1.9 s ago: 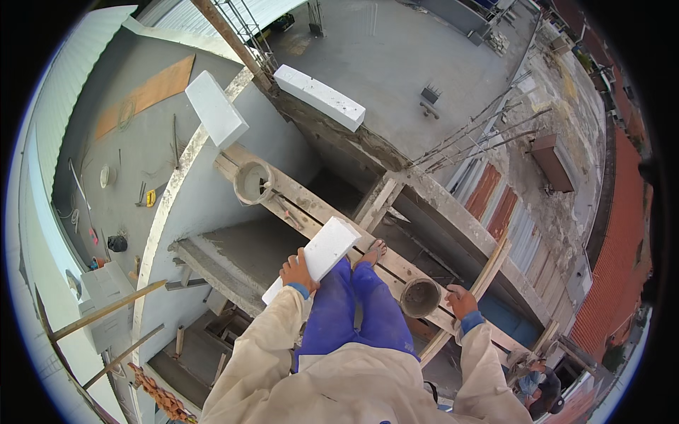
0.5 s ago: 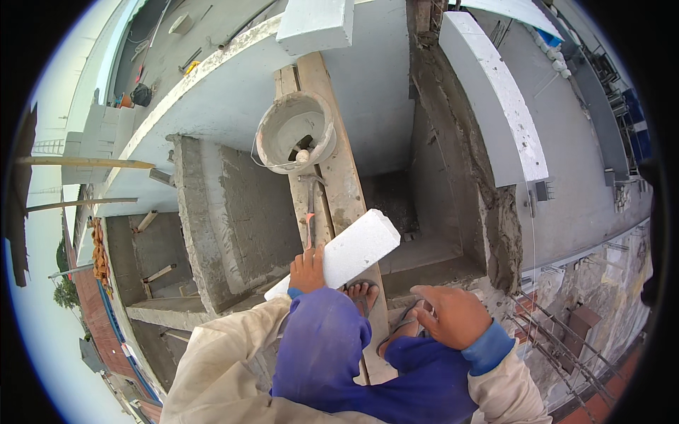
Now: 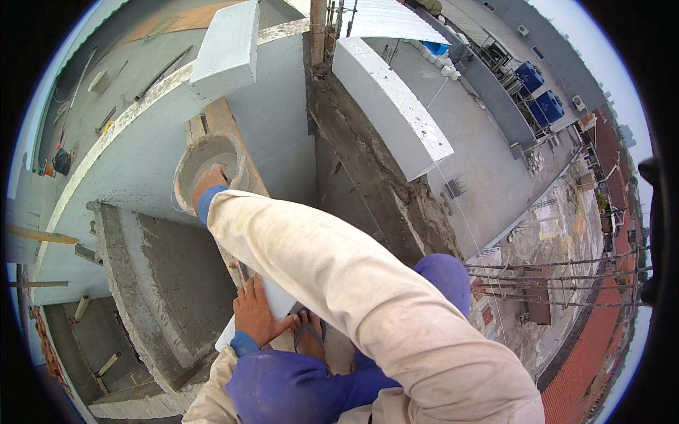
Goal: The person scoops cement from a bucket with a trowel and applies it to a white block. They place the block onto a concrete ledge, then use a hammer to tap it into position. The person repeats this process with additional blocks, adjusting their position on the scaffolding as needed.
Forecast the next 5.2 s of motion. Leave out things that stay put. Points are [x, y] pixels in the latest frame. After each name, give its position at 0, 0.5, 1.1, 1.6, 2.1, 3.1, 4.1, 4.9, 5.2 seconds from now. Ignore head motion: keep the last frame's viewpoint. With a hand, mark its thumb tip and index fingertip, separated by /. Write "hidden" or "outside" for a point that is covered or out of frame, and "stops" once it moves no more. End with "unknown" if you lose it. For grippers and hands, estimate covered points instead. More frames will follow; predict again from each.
white concrete block: [274, 300] [275, 299] [293, 279] [336, 272] [308, 287] stops
wooden-handled trowel: [209, 185] [196, 181] [301, 172] outside outside [507, 250] [407, 224] [405, 251] [444, 241]
bucket of dark mortar: outside outside outside outside outside [420, 269] [397, 217] [364, 192] [313, 157]
left hand: [291, 318]/[257, 278] [286, 321]/[250, 271] [278, 293]/[253, 244] [305, 257]/[290, 206] [307, 220]/[292, 178] [388, 310]/[380, 268] [367, 224]/[376, 199] [334, 200]/[330, 177] [277, 178]/[267, 156]
right hand: [206, 200]/[205, 190] [220, 206]/[219, 201] [345, 203]/[350, 188] outside outside [459, 297]/[468, 291] [415, 261]/[422, 245] [427, 280]/[407, 273] [439, 251]/[434, 250]

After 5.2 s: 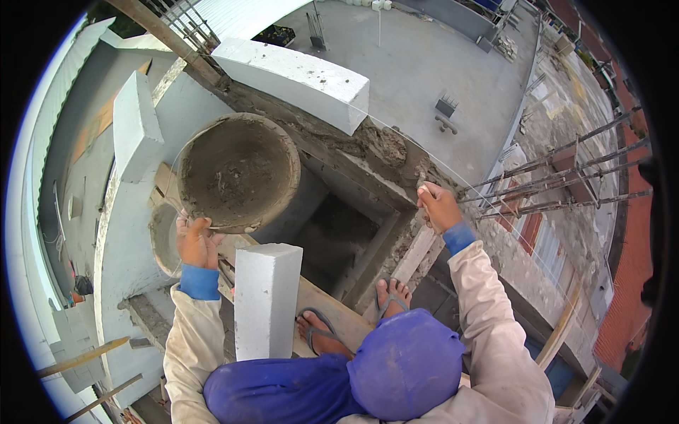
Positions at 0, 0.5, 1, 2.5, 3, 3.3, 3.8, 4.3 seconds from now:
wooden-handled trowel: [421, 176] [390, 145] hidden [291, 239] [444, 197] [391, 153] [447, 205] [437, 207]
bucket of dark mortar: [238, 174] [158, 232] [156, 277] [247, 201] [221, 205] stops
left hand: [204, 218]/[192, 203] [130, 303]/[122, 280] [138, 342]/[130, 327] [199, 250]/[186, 224] [182, 254]/[170, 235] [180, 256]/[169, 239] [178, 256]/[165, 240] [182, 255]/[170, 236]
right hand: [418, 191]/[415, 191] [410, 161]/[412, 152] [462, 205]/[463, 208] [330, 249]/[315, 258] [449, 221]/[458, 208] [398, 169]/[404, 174] [451, 224]/[454, 235] [444, 218]/[433, 218]

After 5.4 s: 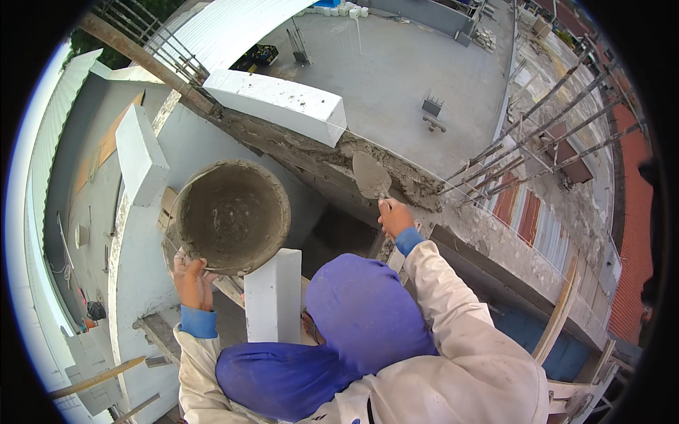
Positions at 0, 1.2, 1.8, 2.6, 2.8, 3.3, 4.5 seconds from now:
white concrete block: [273, 297] [273, 297] [273, 297] [273, 297] [273, 297] [278, 295] [247, 352]
wooden-handled trowel: [373, 181] [318, 138] [265, 169] [277, 181] [274, 183] [252, 188] [262, 210]
bucket of dark mortar: [230, 216] [176, 281] [209, 414] [300, 423] outside [261, 423] [261, 423]
left hand: [200, 260]/[188, 241] [177, 313]/[162, 297] outside outside/[315, 420] outside [300, 326]/[250, 306] [237, 369]/[237, 370]
right hand: [382, 202]/[379, 211] [338, 141]/[347, 136] [299, 167]/[309, 168] [303, 182]/[314, 182] [301, 185]/[311, 184] [283, 192]/[290, 183] [293, 208]/[295, 198]

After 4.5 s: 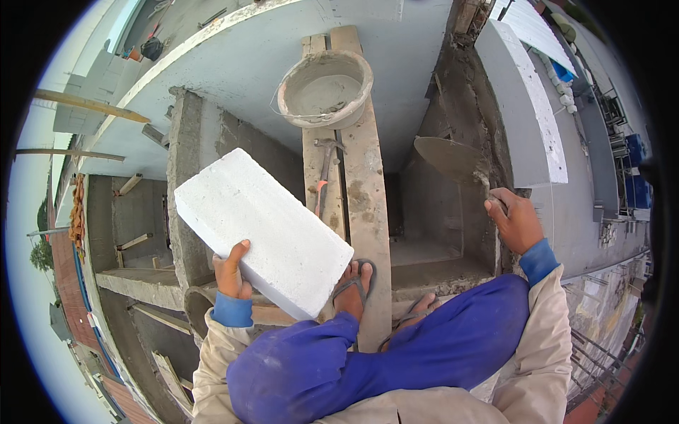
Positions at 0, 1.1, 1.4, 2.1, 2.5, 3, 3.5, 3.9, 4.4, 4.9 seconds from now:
white concrete block: [265, 231] [313, 252] [315, 254] [326, 213] [330, 226] [325, 226] [274, 155] [307, 161] [289, 164] [289, 169]
wooden-handled trowel: [459, 165] [334, 94] [348, 92] [343, 90] [335, 90] [366, 87] [412, 123] [408, 154] [373, 168] [375, 205]
left hand: [245, 244]/[235, 236] [307, 250]/[312, 263] [307, 251]/[308, 269] [321, 265]/[330, 211] [326, 256]/[341, 200] [330, 256]/[350, 203] [254, 214]/[237, 179] [287, 217]/[269, 178] [254, 203]/[242, 178] [240, 202]/[250, 178]
right hand: [489, 204]/[492, 197] [350, 84]/[365, 94] [369, 87]/[369, 101] [362, 96]/[360, 110] [350, 102]/[348, 117] [386, 97]/[378, 112] [438, 154]/[421, 166] [412, 195]/[402, 196] [373, 228]/[384, 221] [375, 254]/[384, 247]

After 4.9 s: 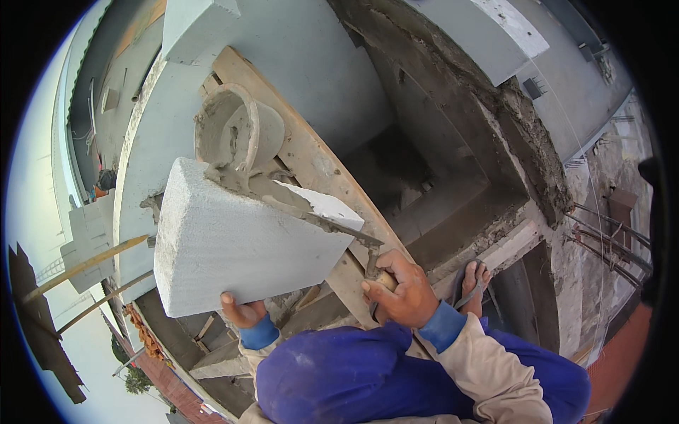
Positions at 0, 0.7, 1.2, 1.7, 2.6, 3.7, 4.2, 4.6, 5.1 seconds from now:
white concrete block: [246, 238] [244, 242] [247, 243] [249, 243] [249, 243] [248, 247] [247, 238] [269, 231] [267, 285]
wooden-handled trowel: [337, 228] [346, 219] [371, 223] [385, 204] [349, 198] [368, 205] [320, 214] [370, 151] [210, 113]
left hand: [223, 298]/[222, 269] [216, 294]/[212, 266] [227, 299]/[223, 269] [229, 302]/[225, 271] [230, 304]/[223, 273] [228, 303]/[223, 270] [238, 296]/[232, 267] [298, 291]/[269, 267] [297, 336]/[219, 305]
right hand: [364, 280]/[372, 264] [361, 268]/[371, 258] [392, 274]/[406, 258] [402, 247]/[415, 235] [372, 256]/[386, 239] [384, 266]/[396, 248] [343, 268]/[356, 252] [421, 212]/[433, 190] [226, 101]/[234, 92]

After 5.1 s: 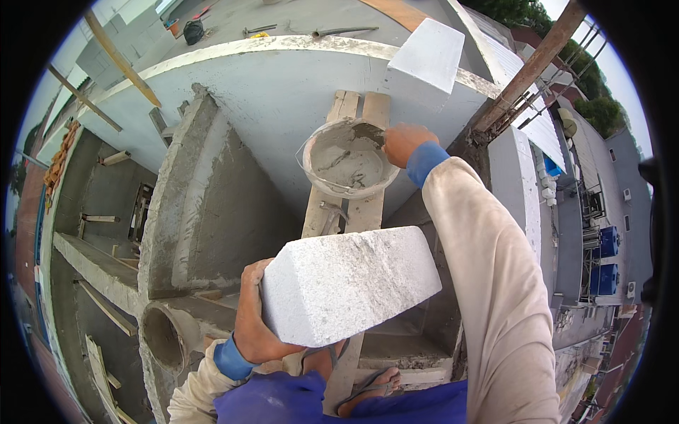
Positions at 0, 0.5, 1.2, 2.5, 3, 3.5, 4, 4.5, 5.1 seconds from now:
white concrete block: [345, 286] [295, 280] [311, 256] [327, 259] [326, 268] [333, 272] [350, 287] [342, 243] [345, 258]
wooden-handled trowel: [371, 136] [344, 163] [413, 189] [402, 330] [439, 255] [456, 238] [386, 150] stops
left hand: [317, 336]/[273, 260] [281, 328]/[235, 271] [298, 310]/[249, 255] [315, 312]/[265, 259] [301, 327]/[251, 261] [305, 330]/[262, 263] [316, 336]/[279, 271] [331, 291]/[276, 244] [326, 312]/[283, 263]
right hand: [391, 148]/[396, 148] [362, 159]/[376, 160] [445, 236]/[441, 235] [422, 374]/[435, 365] [457, 299]/[469, 290] [473, 280]/[483, 270] [469, 150]/[466, 143] [307, 338]/[338, 311] [309, 327]/[356, 306]

